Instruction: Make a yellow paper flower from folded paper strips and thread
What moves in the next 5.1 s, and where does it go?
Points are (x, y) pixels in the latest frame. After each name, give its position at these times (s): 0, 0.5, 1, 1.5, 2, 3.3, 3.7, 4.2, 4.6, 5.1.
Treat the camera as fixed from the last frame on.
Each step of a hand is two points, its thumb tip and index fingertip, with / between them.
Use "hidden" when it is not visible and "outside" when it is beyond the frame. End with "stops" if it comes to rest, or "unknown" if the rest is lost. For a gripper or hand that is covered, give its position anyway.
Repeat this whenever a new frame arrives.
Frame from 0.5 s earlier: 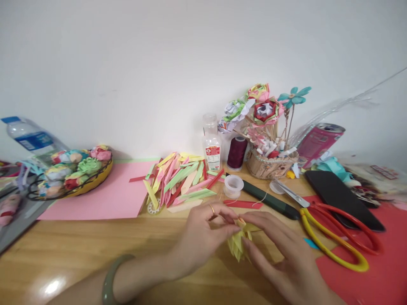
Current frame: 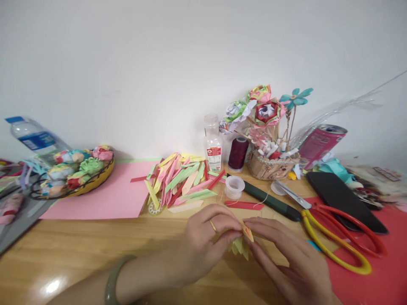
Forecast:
yellow paper flower: (242, 243) (241, 243) (241, 241) (241, 238) (243, 235) (242, 262) (244, 252) (246, 254) (245, 251) (243, 255)
left hand: (238, 232)/(245, 231) (237, 233)/(243, 235) (236, 231)/(240, 238) (235, 231)/(240, 239) (230, 235)/(242, 248) (245, 241)/(235, 231) (247, 228)/(235, 225) (247, 237)/(238, 230) (245, 234)/(235, 228) (241, 235)/(234, 230)
right hand: (252, 239)/(247, 229) (253, 237)/(246, 231) (252, 238)/(245, 230) (252, 237)/(243, 231) (251, 242)/(246, 241) (249, 231)/(244, 238) (249, 235)/(240, 227) (241, 232)/(247, 235) (241, 231)/(246, 234) (244, 233)/(247, 239)

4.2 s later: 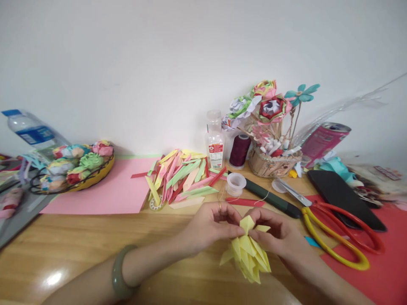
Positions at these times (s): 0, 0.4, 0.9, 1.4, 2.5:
yellow paper flower: (249, 250) (247, 247) (245, 251) (246, 254) (235, 214)
left hand: (250, 234)/(241, 226) (247, 231)/(238, 224) (244, 231)/(236, 227) (240, 229)/(238, 224) (229, 207)/(223, 213)
right hand: (244, 228)/(249, 231) (244, 227)/(248, 231) (246, 229)/(249, 236) (253, 239)/(247, 242) (243, 217)/(253, 232)

